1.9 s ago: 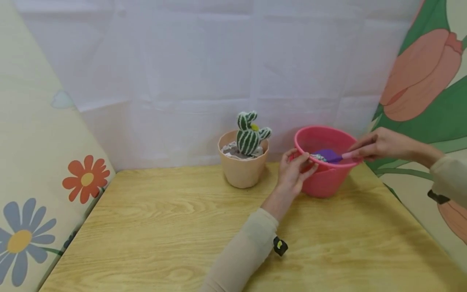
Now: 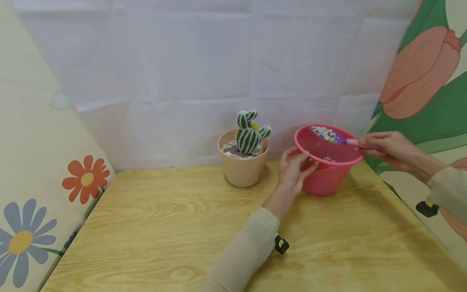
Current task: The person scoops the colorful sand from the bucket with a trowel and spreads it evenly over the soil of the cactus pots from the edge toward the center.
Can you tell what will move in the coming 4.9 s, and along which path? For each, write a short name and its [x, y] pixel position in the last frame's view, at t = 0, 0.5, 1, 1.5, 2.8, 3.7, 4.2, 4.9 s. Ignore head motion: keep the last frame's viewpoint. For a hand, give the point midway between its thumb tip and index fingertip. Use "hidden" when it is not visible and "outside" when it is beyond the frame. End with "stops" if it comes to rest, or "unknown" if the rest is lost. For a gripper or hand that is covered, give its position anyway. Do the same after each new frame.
purple trowel with pink handle: [341, 140] [340, 143] [338, 145] [337, 143] [316, 148] [301, 151] [298, 149] [294, 146]
left hand: [286, 148] [287, 148] [287, 149] [286, 150] [248, 152] [213, 139] [204, 140] [205, 143]
right hand: [339, 139] [338, 141] [338, 143] [335, 141] [314, 146] [299, 148] [296, 145] [291, 144]

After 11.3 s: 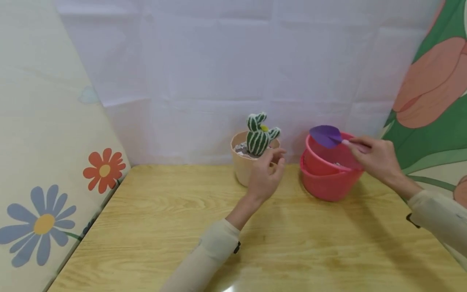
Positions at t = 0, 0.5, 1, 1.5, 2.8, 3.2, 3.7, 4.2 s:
purple trowel with pink handle: [338, 140] [345, 145] [348, 143] [350, 144] [346, 154] [344, 156] [342, 157] [341, 159]
left hand: [268, 156] [285, 161] [284, 154] [296, 151] [300, 153] stops
right hand: [330, 145] [338, 148] [339, 145] [340, 145] [334, 154] [333, 155] stops

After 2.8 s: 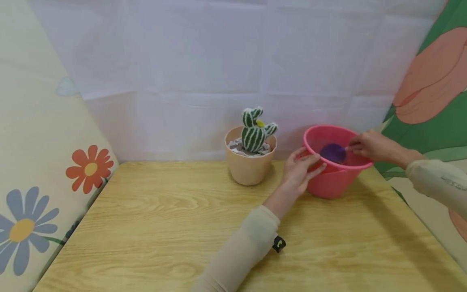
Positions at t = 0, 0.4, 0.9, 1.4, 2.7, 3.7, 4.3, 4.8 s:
purple trowel with pink handle: [343, 150] [341, 152] [339, 154] [338, 156] [336, 157] [345, 160] [348, 161] [346, 157]
right hand: [331, 150] [329, 151] [327, 152] [326, 153] [326, 155] [340, 157] [344, 155] [345, 154]

